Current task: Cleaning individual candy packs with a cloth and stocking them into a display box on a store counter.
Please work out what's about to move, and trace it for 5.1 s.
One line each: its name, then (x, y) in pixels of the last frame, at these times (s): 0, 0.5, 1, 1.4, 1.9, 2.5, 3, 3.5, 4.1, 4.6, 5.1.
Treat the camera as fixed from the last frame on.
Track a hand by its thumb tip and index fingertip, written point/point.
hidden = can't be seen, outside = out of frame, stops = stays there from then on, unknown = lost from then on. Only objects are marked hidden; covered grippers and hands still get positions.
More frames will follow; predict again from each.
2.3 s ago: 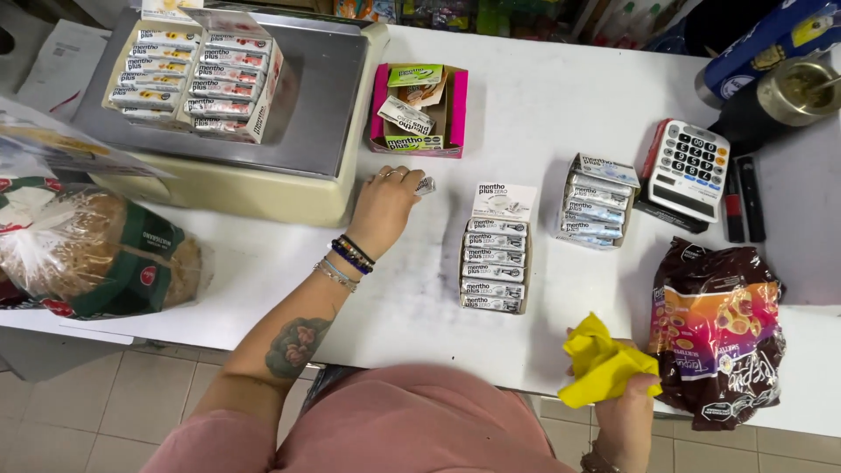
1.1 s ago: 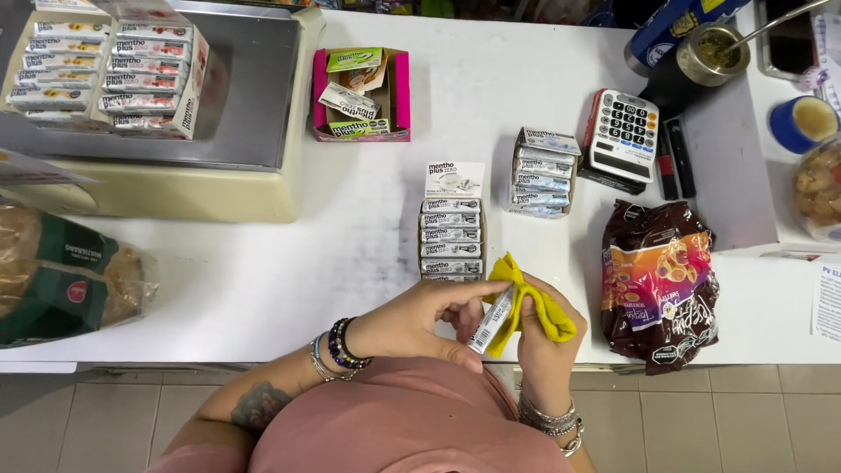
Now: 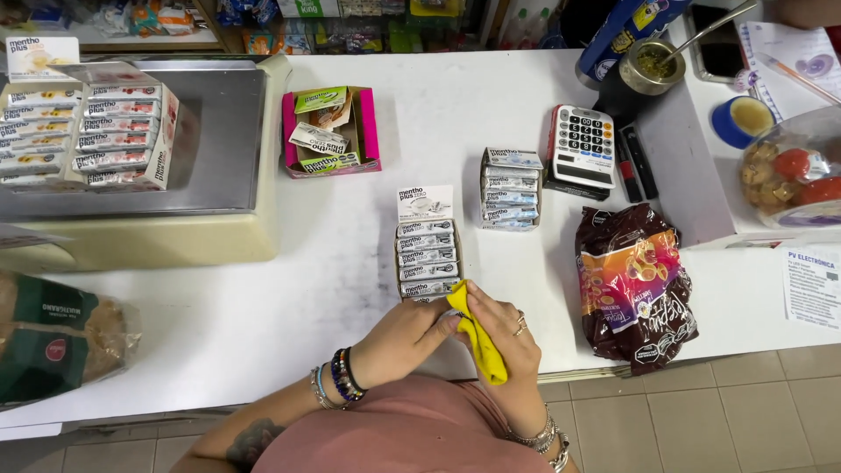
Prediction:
yellow cleaning cloth: (480, 336) (508, 332) (545, 316) (538, 313) (523, 300) (523, 300) (523, 300) (523, 300) (523, 300) (515, 296) (527, 275)
white and grey candy pack: (454, 303) (459, 309) (440, 292) (426, 279) (409, 263) (429, 300) (429, 297) (386, 284) hidden hidden hidden
grey and white Mentho Plus Zero display box with candy: (427, 254) (427, 254) (427, 254) (427, 254) (427, 254) (427, 254) (419, 256) (377, 246) (215, 110) (202, 94) (179, 126)
left hand: (459, 316)/(460, 323) (459, 310)/(449, 332) (437, 310)/(441, 281) (440, 304)/(437, 292) (402, 274)/(395, 261) (409, 306)/(409, 296) (412, 293)/(378, 247) (395, 298)/(364, 233) (268, 168)/(167, 113) (241, 120)/(145, 97) (243, 108)/(179, 83)
right hand: (459, 328)/(469, 301) (476, 317)/(501, 310) (536, 298)/(552, 295) (524, 299)/(540, 291) (509, 304)/(564, 296) (443, 303)/(439, 288) (436, 322)/(461, 265) (401, 321)/(427, 251) (331, 259)/(318, 227) (521, 282)/(526, 265) (538, 297)/(527, 264)

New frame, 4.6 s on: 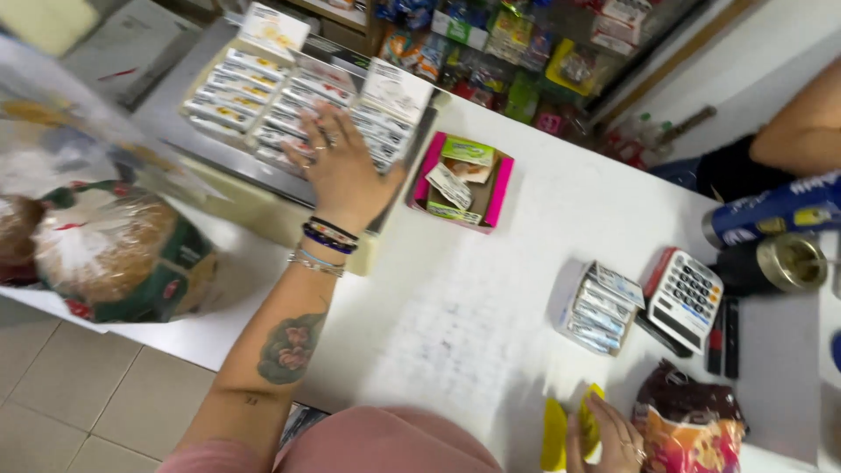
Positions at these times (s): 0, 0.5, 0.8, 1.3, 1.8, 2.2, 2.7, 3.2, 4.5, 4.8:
yellow cleaning cloth: (570, 427) (585, 407) hidden hidden hidden hidden hidden (596, 383) (588, 381) (597, 383)
grey and white Mentho Plus Zero display box with candy: (384, 125) (343, 140) stops
blue and white Mentho Plus display box: (602, 309) (602, 309) (602, 309) (605, 310) (601, 308) (603, 309) (603, 309) (598, 316) (595, 326) (596, 325)
bunch of blue and white candy packs: (599, 317) (599, 317) (599, 317) (605, 327) (597, 322) (601, 321) (598, 318) (596, 326) (601, 334) (600, 335)
left hand: (404, 160)/(335, 106) (424, 164)/(380, 117) (584, 352)/(597, 334) (595, 332)/(624, 286) (572, 349)/(618, 287) (595, 331)/(626, 286) (579, 344)/(621, 283) (573, 345)/(611, 302) (587, 364)/(622, 308) (574, 359)/(617, 304)
right hand: (577, 412)/(590, 399) (585, 430)/(587, 394) (586, 392)/(605, 356) (585, 391)/(598, 366) (583, 391)/(594, 369) (586, 391)/(597, 370) (584, 390)/(594, 370) (584, 388)/(597, 373) (575, 386)/(595, 368) (584, 389)/(603, 373)

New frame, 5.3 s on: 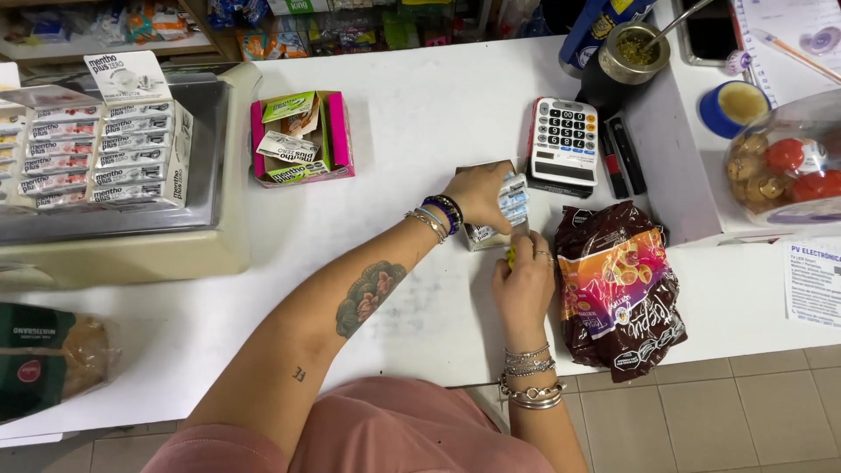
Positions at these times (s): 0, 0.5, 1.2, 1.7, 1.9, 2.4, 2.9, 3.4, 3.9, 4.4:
yellow cleaning cloth: (510, 255) (508, 264) (508, 261) (419, 302) (391, 306) (475, 275) (429, 355) (489, 421) (504, 439) (478, 443)
blue and white Mentho Plus display box: (491, 208) (492, 210) (492, 204) (481, 199) (481, 199) (479, 198) (426, 271) (458, 379) (504, 446) (478, 443)
bunch of blue and white candy packs: (511, 202) (514, 215) (513, 206) (404, 251) (376, 248) (357, 245) stops
left hand: (508, 230)/(509, 172) (499, 244)/(511, 187) (508, 238)/(528, 172) (408, 276)/(409, 223) (377, 270)/(373, 220) (390, 287)/(353, 214) (383, 249)/(412, 232) (467, 355)/(492, 303) (481, 382)/(529, 383) (473, 383)/(514, 387)
right hand: (508, 265)/(516, 242) (510, 268)/(508, 247) (506, 266)/(497, 234) (418, 311)/(404, 284) (392, 315)/(382, 276) (477, 288)/(474, 254) (439, 368)/(402, 330) (489, 436)/(483, 385) (502, 434)/(514, 419) (466, 424)/(475, 408)

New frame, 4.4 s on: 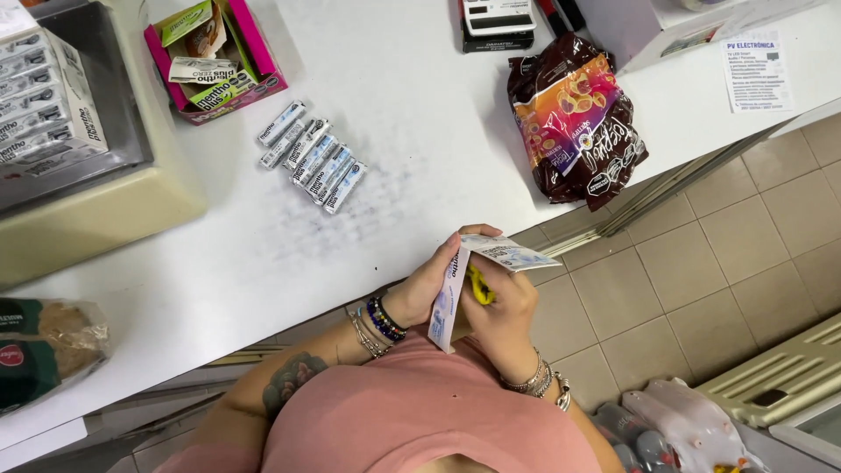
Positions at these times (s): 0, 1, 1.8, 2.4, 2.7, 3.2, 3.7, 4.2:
yellow cleaning cloth: (480, 286) (459, 286) (434, 282) (410, 267) (403, 262) (449, 182) (435, 204) (432, 255)
blue and white Mentho Plus display box: (478, 279) (450, 263) (435, 246) (430, 215) (431, 215) (433, 198) (416, 203) (420, 243)
left hand: (460, 231)/(500, 228) (429, 205)/(474, 203) (413, 193)/(453, 186) (408, 150)/(452, 157) (418, 149)/(457, 177) (437, 253)/(395, 127) (374, 182)/(408, 128) (391, 185)/(418, 151)
right hand: (465, 277)/(468, 256) (448, 273)/(440, 262) (414, 276)/(407, 265) (389, 264)/(386, 262) (380, 260)/(375, 258) (420, 179)/(421, 172) (405, 201)/(407, 192) (420, 256)/(407, 243)

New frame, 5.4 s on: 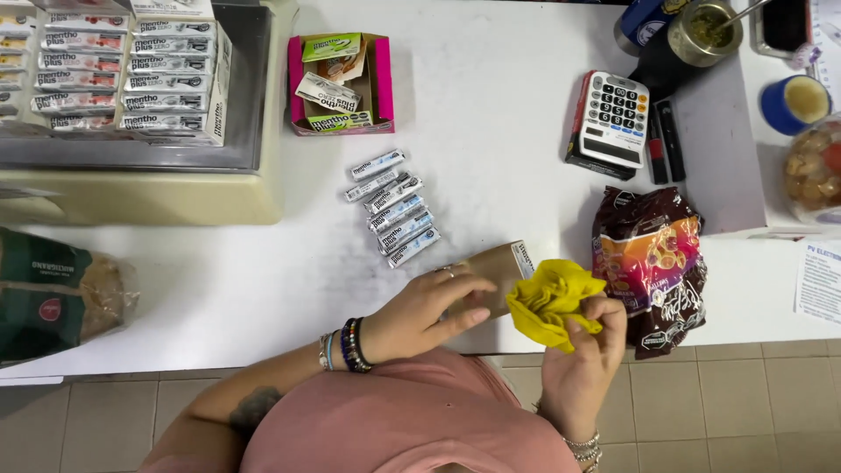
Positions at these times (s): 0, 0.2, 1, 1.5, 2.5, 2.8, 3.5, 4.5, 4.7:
yellow cleaning cloth: (555, 302) (547, 327) (590, 449) (564, 440) (536, 341) (516, 332) (457, 284) (506, 268) (490, 281)
blue and white Mentho Plus display box: (491, 280) (485, 277) (485, 277) (485, 277) (479, 277) (478, 283) (483, 283) (493, 312) (494, 311)
left hand: (484, 314)/(495, 292) (522, 342)/(528, 289) (610, 415)/(596, 415) (561, 442)/(605, 433) (454, 276)/(454, 270) (459, 252)/(485, 238) (440, 270)/(471, 249) (469, 275)/(496, 224) (468, 281)/(498, 237)
right hand: (568, 324)/(589, 321) (561, 358)/(585, 347) outside/(656, 433) (531, 456)/(576, 419) (548, 347)/(547, 314) (514, 328)/(521, 308) (468, 292)/(465, 266) (506, 266)/(516, 248) (483, 282)/(489, 265)

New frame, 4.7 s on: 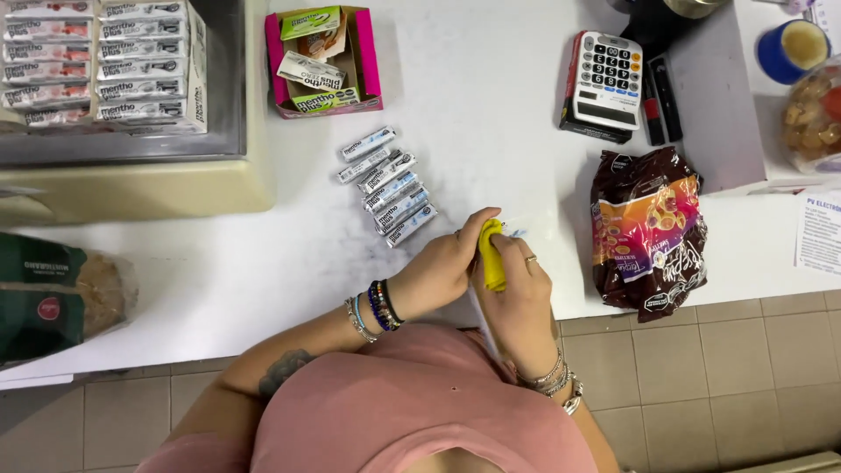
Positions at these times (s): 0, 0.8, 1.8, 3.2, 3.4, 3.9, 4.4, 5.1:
yellow cleaning cloth: (491, 255) (498, 254) (567, 313) (497, 247) (468, 290) (557, 295) (520, 296) (557, 311)
blue and white Mentho Plus display box: (497, 284) (455, 319) (492, 232) stops
blue and white candy pack: hidden hidden (400, 164) (456, 271) (472, 301) (513, 270) (495, 255) (497, 272)
left hand: (470, 256)/(497, 209) (475, 254)/(491, 233) (417, 174)/(410, 179) (439, 295)/(423, 286) (447, 299)/(455, 275) (492, 274)/(486, 260) (473, 268)/(465, 258) (459, 250)/(438, 256)
right hand: (484, 256)/(489, 238) (523, 285)/(501, 250) (582, 293)/(576, 280) (501, 245)/(497, 230) (516, 282)/(468, 246) (544, 280)/(551, 270) (502, 290)/(524, 272) (551, 295)/(566, 285)

